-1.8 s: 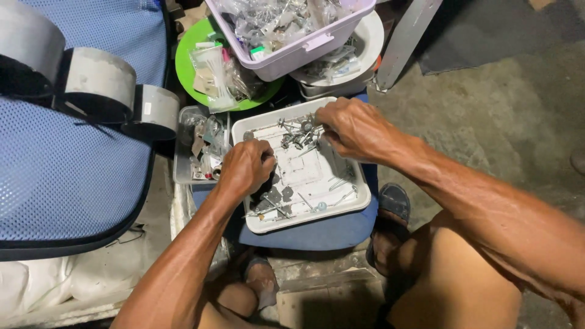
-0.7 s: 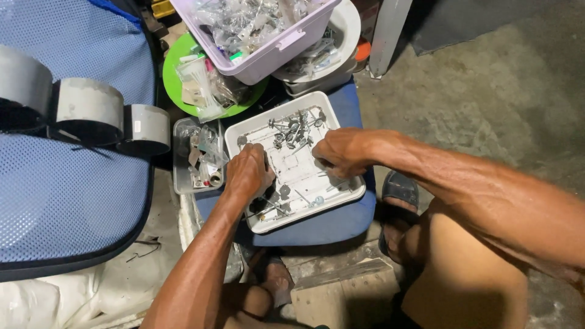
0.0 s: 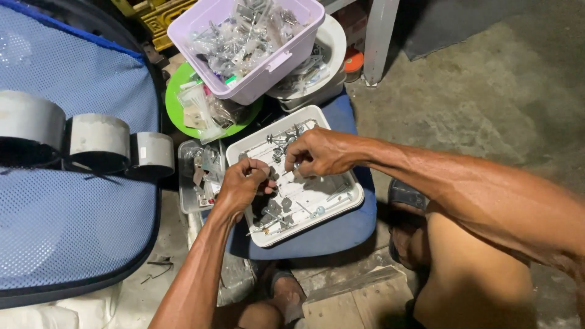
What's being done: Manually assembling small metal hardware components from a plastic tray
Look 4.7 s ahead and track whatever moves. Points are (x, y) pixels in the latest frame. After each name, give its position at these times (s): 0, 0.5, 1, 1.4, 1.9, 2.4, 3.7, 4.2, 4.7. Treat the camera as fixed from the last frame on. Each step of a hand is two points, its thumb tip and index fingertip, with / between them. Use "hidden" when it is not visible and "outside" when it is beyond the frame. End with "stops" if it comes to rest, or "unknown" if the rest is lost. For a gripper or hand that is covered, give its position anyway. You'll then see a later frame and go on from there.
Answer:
silver roofing nail: (291, 170) (286, 165) (285, 159) (282, 161) hidden hidden hidden hidden hidden
silver roofing nail: (336, 196) (336, 196) (336, 196) (336, 196) hidden hidden (281, 161) (275, 151) hidden
dark round washer: (272, 174) (280, 167) (282, 163) hidden hidden hidden hidden hidden hidden
left hand: (266, 171)/(268, 169) (275, 171)/(277, 169) (279, 170)/(281, 168) (273, 164)/(278, 163) (274, 200)/(268, 192) (266, 187)/(264, 190) (278, 167)/(280, 163) (270, 159)/(273, 155) (277, 197)/(268, 195)
right hand: (299, 172)/(292, 173) (294, 164)/(286, 167) (293, 162)/(281, 156) (288, 166)/(286, 160) (321, 177)/(312, 176) (334, 183)/(337, 189) (297, 171)/(301, 165) (278, 164)/(273, 150) (275, 159)/(272, 152)

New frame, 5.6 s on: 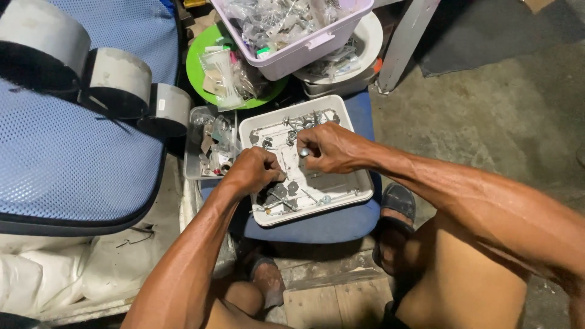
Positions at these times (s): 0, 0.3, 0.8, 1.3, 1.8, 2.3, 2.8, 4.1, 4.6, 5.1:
silver roofing nail: (304, 153) (308, 153) (298, 152) (289, 143) (301, 136) hidden hidden hidden hidden hidden
roofing nail with bluish head: (324, 200) (324, 200) (324, 200) (324, 200) (324, 200) (317, 194) (319, 163) (294, 151) (309, 159) hidden
left hand: (279, 179)/(281, 180) (279, 177)/(278, 180) (284, 162)/(287, 163) (279, 148)/(283, 146) (286, 161)/(287, 161) (290, 192)/(289, 187) (288, 194)/(289, 187) (289, 148)/(291, 145) (287, 155)/(289, 157) (290, 193)/(285, 189)
right hand: (309, 159)/(312, 157) (313, 157)/(315, 158) (301, 155)/(302, 156) (300, 144)/(290, 137) (311, 140)/(304, 135) (337, 194)/(330, 195) (323, 172)/(328, 170) (302, 150)/(296, 146) (314, 163)/(316, 157) (323, 195)/(320, 195)

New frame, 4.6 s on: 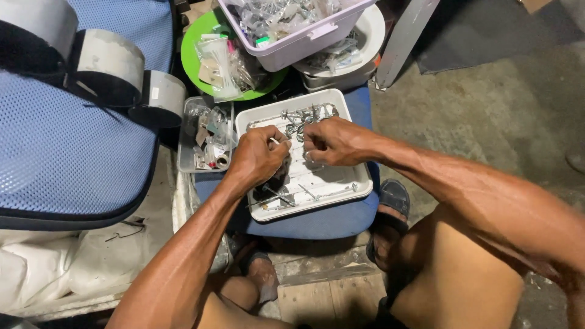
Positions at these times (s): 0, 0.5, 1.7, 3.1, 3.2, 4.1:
thin silver nail: (308, 192) (308, 185) (289, 166) (296, 138) (298, 137) hidden
left hand: (286, 149)/(288, 151) (287, 188)/(283, 183) (280, 157)/(283, 160) (299, 150)/(294, 146) (297, 147)/(295, 143) (269, 178)/(270, 179)
right hand: (313, 158)/(315, 152) (322, 190)/(319, 191) (299, 164)/(302, 171) (303, 138)/(293, 134) (303, 139)/(293, 139) (369, 187)/(357, 190)

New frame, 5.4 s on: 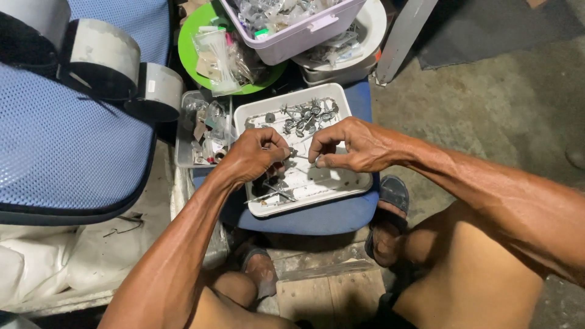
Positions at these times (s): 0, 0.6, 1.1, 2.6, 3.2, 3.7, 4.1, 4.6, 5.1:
bunch of roofing nails with washers: (308, 117) (308, 117) (308, 117) (310, 135) (311, 146) (330, 158) stops
silver roofing nail: (305, 158) (305, 156) (301, 144) hidden hidden hidden hidden hidden hidden
left hand: (284, 156)/(287, 154) (288, 155)/(292, 153) (286, 145)/(291, 144) (291, 146)/(295, 129) (281, 132)/(288, 115) (316, 157)/(321, 148) (281, 123)/(286, 120) (307, 142)/(314, 136) (302, 153)/(310, 153)
right hand: (317, 159)/(315, 163) (310, 157)/(309, 160) (309, 147)/(307, 144) (330, 148)/(316, 130) (307, 131)/(301, 114) (326, 148)/(329, 139) (319, 130)/(311, 116) (325, 134)/(319, 128) (329, 177)/(334, 171)

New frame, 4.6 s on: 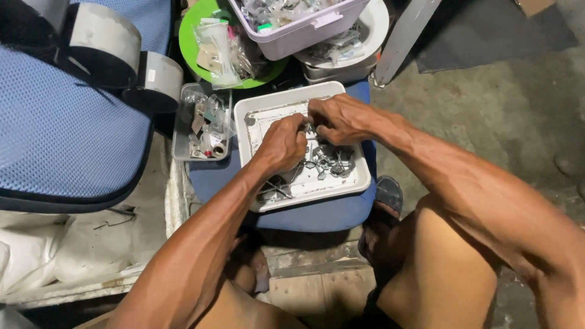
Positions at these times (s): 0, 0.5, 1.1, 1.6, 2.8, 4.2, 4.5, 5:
bunch of roofing nails with washers: (329, 159) (329, 159) (316, 181) (322, 177) stops
silver roofing nail: hidden hidden (317, 173) (332, 141) (304, 122) (320, 123) (332, 122) (316, 105)
dark round washer: hidden hidden hidden hidden hidden (301, 163) (301, 164) (299, 131)
left hand: (306, 139)/(313, 134) (301, 150)/(309, 150) (297, 181)/(296, 175) (318, 156)/(310, 158) (308, 134)/(308, 109) (272, 131)/(276, 127) (296, 163)/(295, 156) (299, 134)/(303, 136)
right hand: (324, 132)/(318, 126) (327, 175)/(332, 169) (331, 175)/(329, 176) (339, 140)/(333, 142) (311, 121)/(308, 120) (325, 127)/(325, 127) (350, 133)/(347, 125) (331, 98)/(329, 95)

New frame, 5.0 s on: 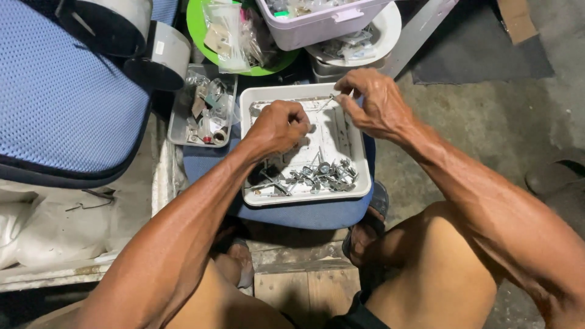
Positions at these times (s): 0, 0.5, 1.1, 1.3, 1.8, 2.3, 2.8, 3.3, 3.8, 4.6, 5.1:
silver roofing nail: hidden hidden hidden hidden hidden hidden (318, 165) (334, 129) (328, 125) (330, 106) (333, 104)
dark round washer: (306, 126) (319, 109) (320, 106) (320, 106) (318, 97) (322, 102) (326, 107) (326, 107) hidden hidden hidden
left hand: (306, 130)/(309, 132) (326, 105)/(315, 106) (323, 98)/(321, 104) (319, 100)/(317, 104) (317, 93)/(315, 97) (282, 126)/(285, 114) (297, 147)/(292, 147) (320, 137)/(323, 138) (324, 132)/(328, 135) (284, 110)/(282, 115) (300, 166)/(294, 168)
right hand: (342, 97)/(340, 93) (327, 108)/(324, 101) (326, 107)/(319, 98) (327, 104)/(320, 97) (323, 101)/(321, 90) (341, 116)/(340, 110) (324, 172)/(329, 165) (339, 128)/(336, 124) (332, 131)/(327, 122) (337, 117)/(333, 116) (341, 108)/(340, 101)

